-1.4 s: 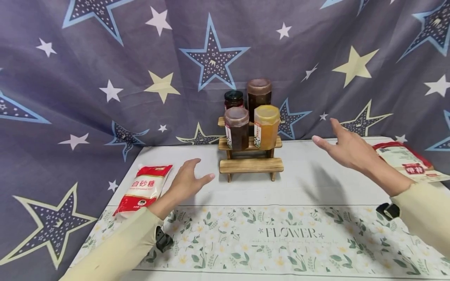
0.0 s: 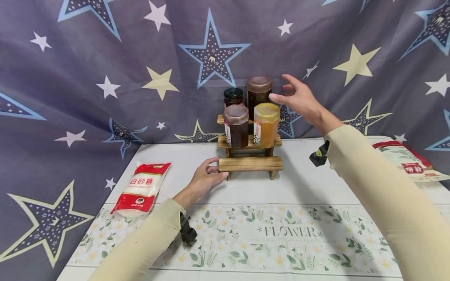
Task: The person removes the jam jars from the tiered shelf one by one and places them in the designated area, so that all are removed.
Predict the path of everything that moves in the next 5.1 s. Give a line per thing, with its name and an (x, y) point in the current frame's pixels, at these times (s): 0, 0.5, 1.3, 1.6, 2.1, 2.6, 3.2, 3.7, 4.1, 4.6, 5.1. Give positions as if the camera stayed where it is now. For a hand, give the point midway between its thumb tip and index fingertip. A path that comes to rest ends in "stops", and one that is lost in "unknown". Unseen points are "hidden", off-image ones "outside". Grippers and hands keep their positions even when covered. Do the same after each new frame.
dark brown jam jar with clear lid: (259, 91) (259, 91) (259, 91) (271, 88) (303, 98) (315, 120) (312, 141) (309, 145) stops
right hand: (271, 85) (255, 85) (256, 83) (266, 82) (297, 87) (310, 110) (308, 130) (304, 135) (304, 137) (308, 124) (288, 88)

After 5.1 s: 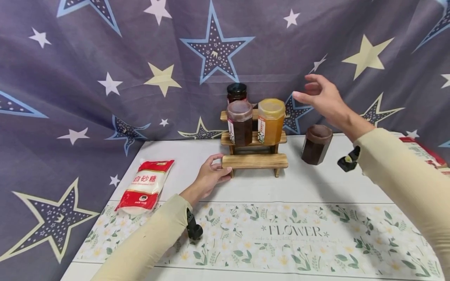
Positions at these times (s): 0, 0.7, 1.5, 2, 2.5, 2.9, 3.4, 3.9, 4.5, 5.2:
small red jam jar with black lid: (236, 94) (236, 94) (236, 94) (234, 95) (234, 94) (237, 89) (255, 73) (289, 72) (318, 87) (355, 107)
right hand: (294, 84) (259, 76) (231, 81) (225, 91) (225, 91) (228, 83) (246, 64) (281, 59) (310, 76) (348, 97)

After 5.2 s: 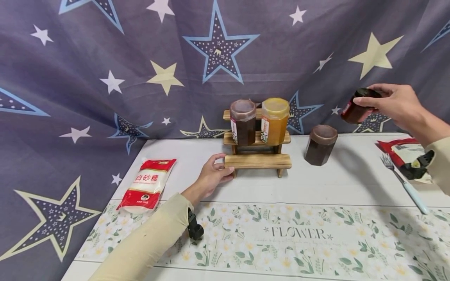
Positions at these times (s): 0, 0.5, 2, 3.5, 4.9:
small red jam jar with black lid: (361, 106) (365, 121) (349, 148) (353, 151) (353, 151)
right hand: (354, 96) (359, 110) (342, 138) (323, 105) (268, 113)

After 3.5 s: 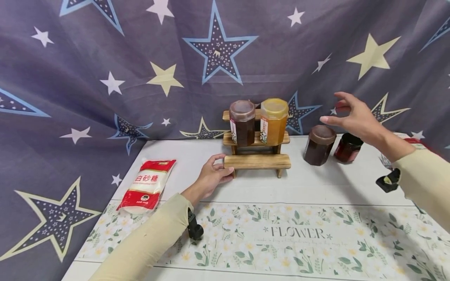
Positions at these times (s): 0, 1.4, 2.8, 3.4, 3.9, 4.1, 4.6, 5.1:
yellow jam jar: (274, 122) (273, 123) (295, 118) (314, 130) (324, 145) (327, 151) (328, 168) (326, 169)
right hand: (321, 106) (267, 113) (290, 106) (310, 117) (319, 133) (322, 139) (324, 154) (324, 158)

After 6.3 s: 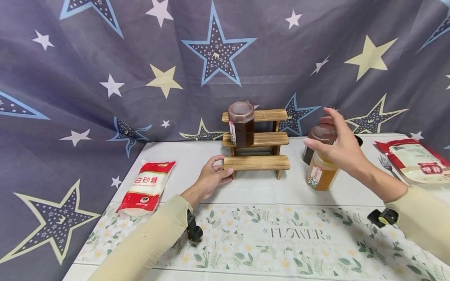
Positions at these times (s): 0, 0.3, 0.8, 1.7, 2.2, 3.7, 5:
dark red jam jar with white label: (242, 124) (242, 124) (242, 124) (242, 125) (242, 126) (326, 115) (366, 155)
right hand: (309, 124) (284, 123) (244, 114) (233, 112) (231, 115) (322, 103) (361, 140)

